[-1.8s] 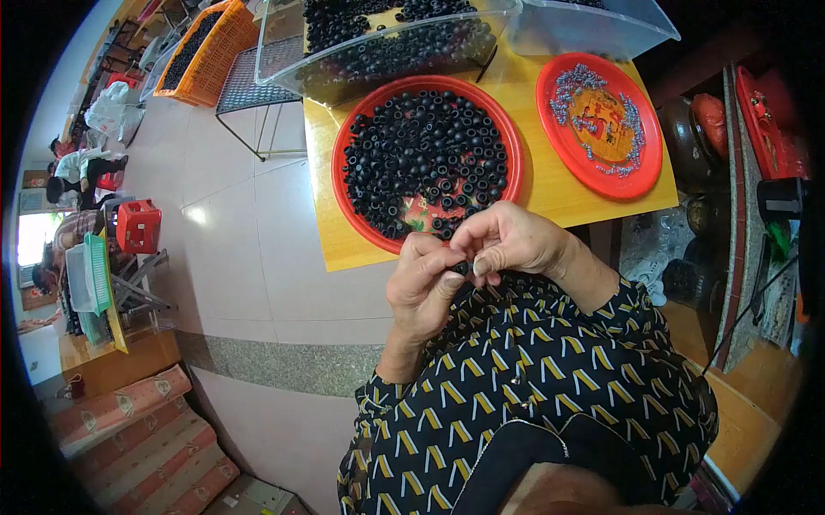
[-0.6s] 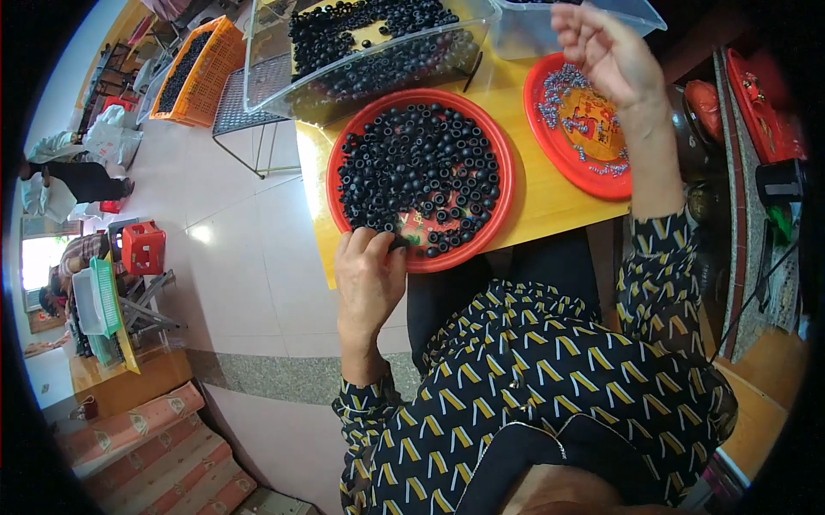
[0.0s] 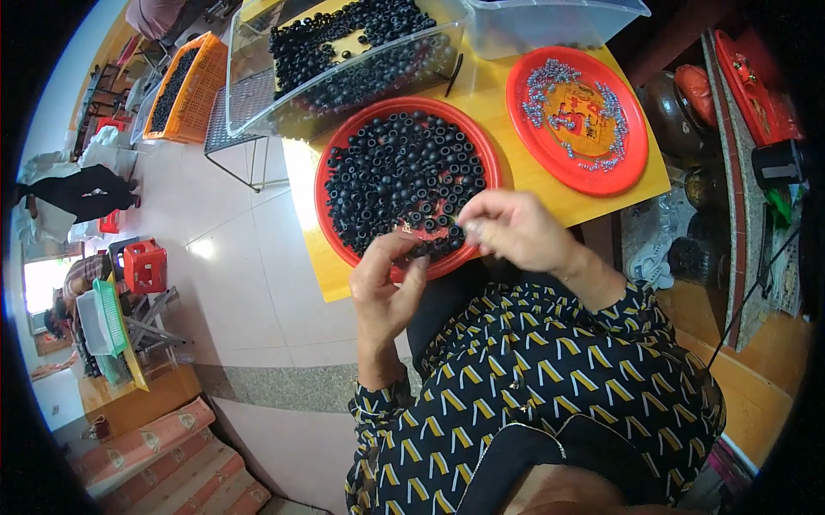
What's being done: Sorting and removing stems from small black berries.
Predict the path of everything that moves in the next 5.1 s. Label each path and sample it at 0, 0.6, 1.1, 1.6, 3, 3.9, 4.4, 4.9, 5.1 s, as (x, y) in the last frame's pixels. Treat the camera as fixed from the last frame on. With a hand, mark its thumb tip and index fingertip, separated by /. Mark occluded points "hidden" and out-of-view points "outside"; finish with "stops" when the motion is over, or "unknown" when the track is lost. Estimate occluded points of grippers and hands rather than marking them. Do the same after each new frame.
left hand: (421, 260)/(413, 245) (424, 278)/(414, 267) (425, 270)/(413, 260) (402, 268)/(393, 253) (407, 274)/(405, 262) (400, 231)/(394, 217) (403, 236)/(397, 222) (402, 246)/(395, 230) (398, 252)/(392, 233)
right hand: (469, 227)/(464, 229) (425, 270)/(428, 267) (424, 260)/(424, 266) (421, 233)/(422, 260) (463, 205)/(473, 214) (604, 134)/(600, 129) (577, 148)/(570, 134) (611, 98)/(604, 87) (606, 102)/(601, 94)

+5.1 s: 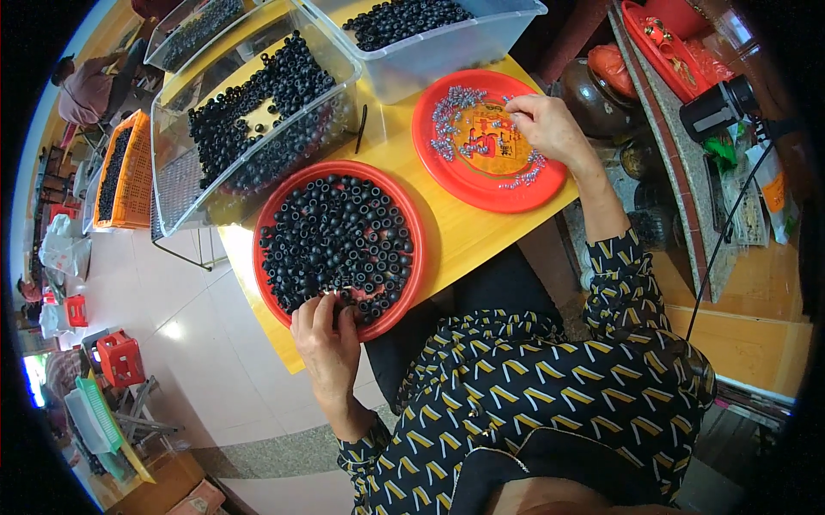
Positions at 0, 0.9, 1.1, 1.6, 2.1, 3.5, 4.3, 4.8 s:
round black cap: hidden hidden hidden (358, 330) (379, 337) (340, 304) (358, 312) (372, 309)
small black insert: hidden hidden hidden hidden hidden (348, 291) (360, 307) hidden
left hand: (344, 314)/(333, 298) (349, 301)/(342, 291) (346, 297)/(340, 286) (360, 342)/(347, 323) (389, 341)/(374, 328) (340, 316)/(333, 295) (362, 317)/(353, 305) (382, 311)/(372, 300)
right hand: (516, 113)/(510, 106) (484, 131)/(477, 124) (463, 197)/(454, 191) (385, 326)/(374, 321) (386, 335)/(383, 326) (353, 283)/(355, 285) (361, 302)/(365, 305) (371, 305)/(377, 317)

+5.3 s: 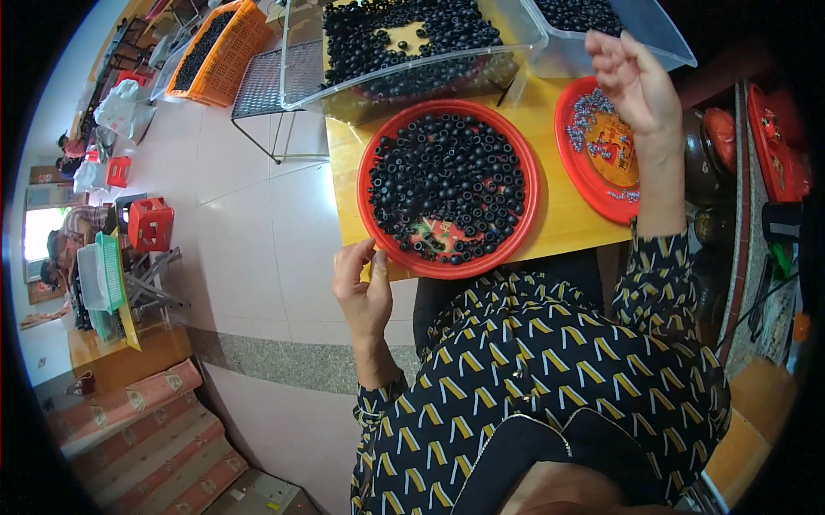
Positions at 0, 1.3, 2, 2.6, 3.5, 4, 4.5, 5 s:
round black cap: hidden (414, 234) (432, 246) (440, 266) (383, 262) (428, 238) (448, 230) (452, 236)
small black insert: hidden hidden hidden hidden hidden (459, 210) (466, 223) (459, 234)
left hand: (384, 250)/(376, 239) (402, 236)/(409, 219) (424, 259)/(425, 236) (432, 276)/(432, 254) (374, 271)/(372, 251) (420, 248)/(423, 225) (442, 237)/(444, 219) (446, 241)/(447, 224)
right hand: (622, 37)/(591, 35) (602, 143)/(598, 135) (470, 250)/(469, 241) (454, 265)/(460, 251) (438, 243)/(435, 237) (468, 212)/(457, 207) (476, 217)/(469, 215) (468, 232)/(466, 233)

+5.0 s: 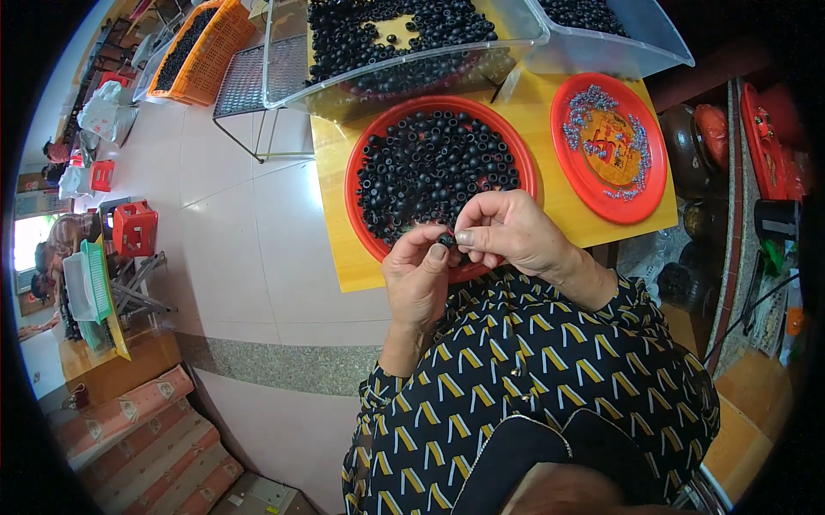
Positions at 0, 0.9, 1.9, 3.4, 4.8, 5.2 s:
round black cap: (446, 241) (460, 258) hidden hidden hidden hidden
round black cap: hidden hidden hidden (450, 248) (439, 233) (430, 234)
left hand: (441, 246)/(440, 228) (469, 264)/(461, 249) (400, 250)/(397, 245) (447, 253)/(448, 239) (433, 235)/(436, 229) (415, 225)/(431, 230)
right hand: (464, 237)/(461, 237) (469, 254)/(457, 262) (640, 121)/(627, 118) (462, 238)/(459, 237) (451, 235)/(453, 235) (458, 237)/(464, 239)

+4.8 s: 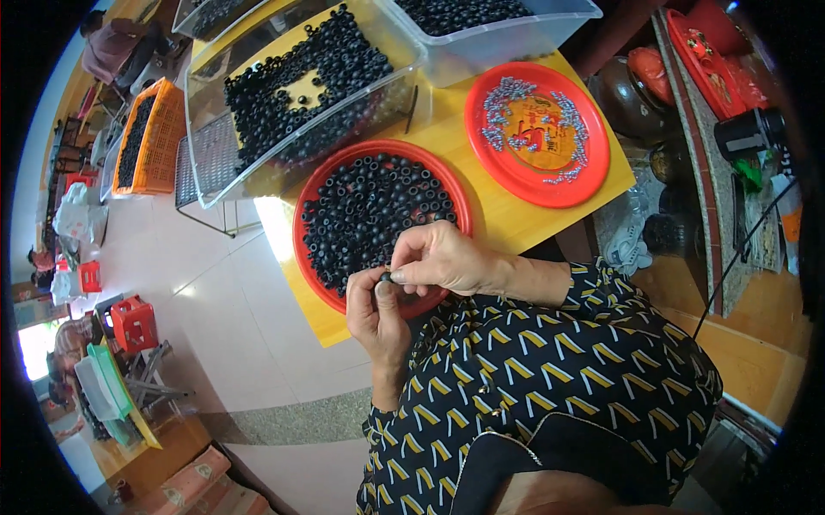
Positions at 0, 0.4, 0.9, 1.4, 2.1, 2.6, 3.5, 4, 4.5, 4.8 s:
round black cap: (387, 277) (381, 278) (367, 286) (372, 286) (380, 294) (392, 295) (348, 326) (366, 313) (396, 287) (397, 287)
tiny silver metal piece: hidden hidden hidden hidden (537, 101) (406, 293) hidden hidden hidden hidden
small black insert: hidden hidden hidden hidden hidden hidden hidden hidden (413, 254) (413, 271)
left hand: (383, 279)/(385, 272) (365, 274)/(381, 274) (358, 286)/(367, 283) (362, 287)/(371, 283) (371, 298)/(376, 288) (382, 298)/(387, 285) (337, 332)/(336, 316) (359, 321)/(357, 300) (388, 294)/(387, 274) (396, 297)/(390, 274)
right hand: (397, 276)/(399, 275) (407, 274)/(412, 275) (519, 122)/(518, 114) (534, 98)/(539, 97) (542, 104)/(542, 105) (424, 288)/(419, 285) (387, 293)/(383, 288) (389, 278)/(391, 276) (421, 242)/(410, 247) (421, 265)/(411, 264)

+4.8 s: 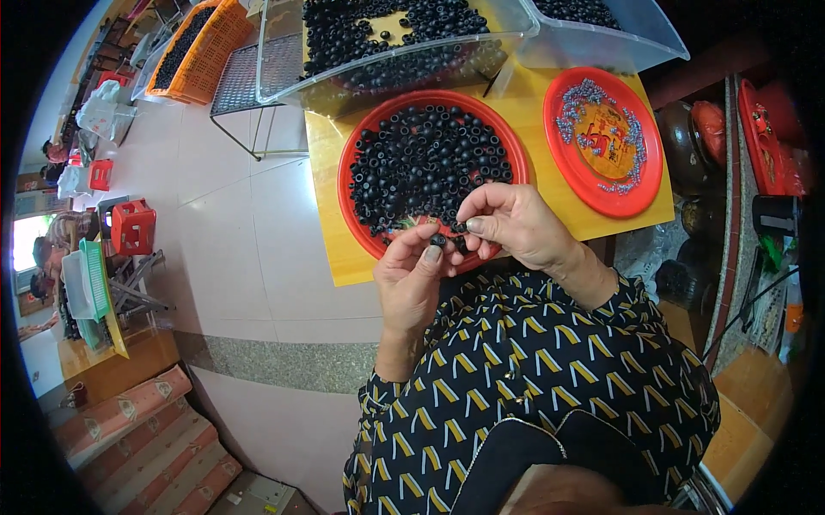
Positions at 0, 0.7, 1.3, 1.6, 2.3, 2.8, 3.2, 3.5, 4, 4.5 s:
round black cap: (438, 239) (443, 243) (452, 259) (462, 267) hidden hidden hidden hidden hidden hidden
round black cap: hidden hidden hidden hidden hidden hidden hidden (411, 219) (431, 249) (425, 257)
small black insert: (462, 227) (452, 241) hidden hidden hidden hidden hidden hidden hidden hidden
left hand: (435, 249)/(434, 225) (440, 251)/(436, 229) (457, 266)/(451, 246) (473, 271)/(466, 253) outside (391, 240)/(392, 219) (393, 206)/(392, 187) (411, 232)/(404, 207) (422, 254)/(429, 237) (413, 263)/(419, 245)
right hand: (472, 223)/(462, 220) (459, 239)/(451, 236) (463, 254)/(455, 259) (468, 265)/(459, 274) (638, 26)/(612, 27) (616, 137)/(604, 137) (610, 147)/(599, 147) (610, 147)/(601, 147) (628, 135)/(627, 130) (586, 113)/(581, 103)

